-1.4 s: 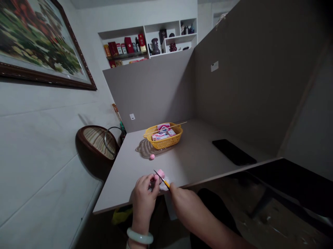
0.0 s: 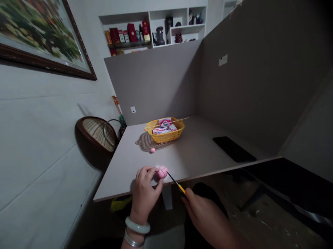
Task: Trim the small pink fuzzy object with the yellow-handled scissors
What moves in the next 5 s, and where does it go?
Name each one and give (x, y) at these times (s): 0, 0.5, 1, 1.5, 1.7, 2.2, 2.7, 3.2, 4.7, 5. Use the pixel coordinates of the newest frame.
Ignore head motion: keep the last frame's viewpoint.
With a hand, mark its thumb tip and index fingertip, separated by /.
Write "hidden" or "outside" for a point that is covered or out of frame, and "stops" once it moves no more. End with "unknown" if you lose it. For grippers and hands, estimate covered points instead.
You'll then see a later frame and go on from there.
yellow-handled cutting tool: (179, 186) (176, 186) (170, 180) (175, 186) (171, 182) (169, 180) (170, 181) (174, 184) (176, 189) (169, 180)
right hand: (188, 199)/(186, 206) (184, 199)/(183, 206) (182, 195)/(176, 197) (184, 201)/(181, 205) (182, 197)/(176, 199) (182, 195)/(175, 195) (182, 196)/(176, 197) (184, 197)/(180, 200) (187, 203)/(181, 206) (181, 195)/(174, 197)

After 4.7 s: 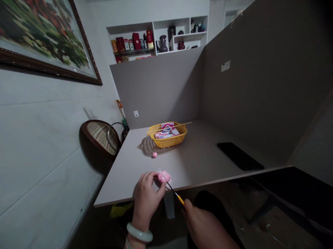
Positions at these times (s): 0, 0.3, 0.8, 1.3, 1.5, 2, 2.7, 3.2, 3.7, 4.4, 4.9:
yellow-handled cutting tool: (178, 197) (171, 187) (174, 192) (177, 194) (170, 185) (169, 185) (175, 192) (171, 186) (169, 186) (175, 194) (173, 189)
right hand: (189, 212)/(184, 215) (183, 204)/(177, 205) (186, 208)/(180, 210) (186, 208)/(181, 211) (183, 201)/(177, 202) (183, 202)/(176, 202) (185, 206)/(181, 210) (184, 204)/(178, 205) (182, 202)/(176, 202) (186, 207)/(180, 210) (186, 206)/(179, 208)

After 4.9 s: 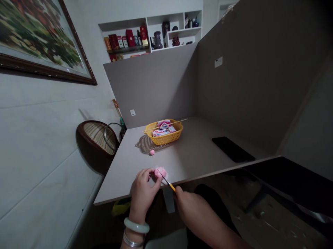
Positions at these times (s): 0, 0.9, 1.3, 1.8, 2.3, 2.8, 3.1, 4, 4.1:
yellow-handled cutting tool: (171, 185) (167, 181) (170, 185) (166, 180) (166, 181) (169, 183) (167, 180) (168, 183) (172, 187)

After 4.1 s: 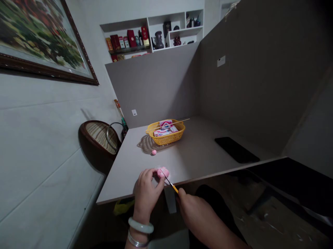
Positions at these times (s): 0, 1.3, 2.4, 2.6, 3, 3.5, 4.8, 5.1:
right hand: (184, 199)/(179, 202) (184, 198)/(179, 201) (178, 195)/(174, 197) (177, 195)/(173, 199) (179, 196)/(176, 201) stops

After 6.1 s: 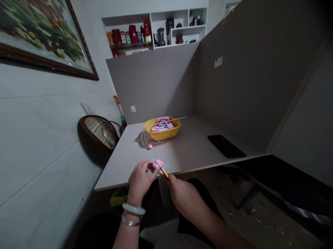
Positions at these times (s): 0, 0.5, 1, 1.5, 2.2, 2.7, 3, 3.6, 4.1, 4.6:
right hand: (172, 184)/(170, 187) (172, 182)/(169, 185) (173, 184)/(169, 186) (173, 183)/(168, 185) (176, 190)/(173, 190) (175, 186)/(171, 190) (174, 186)/(172, 190) (171, 184)/(169, 187) (171, 183)/(170, 187) (174, 185)/(170, 188)

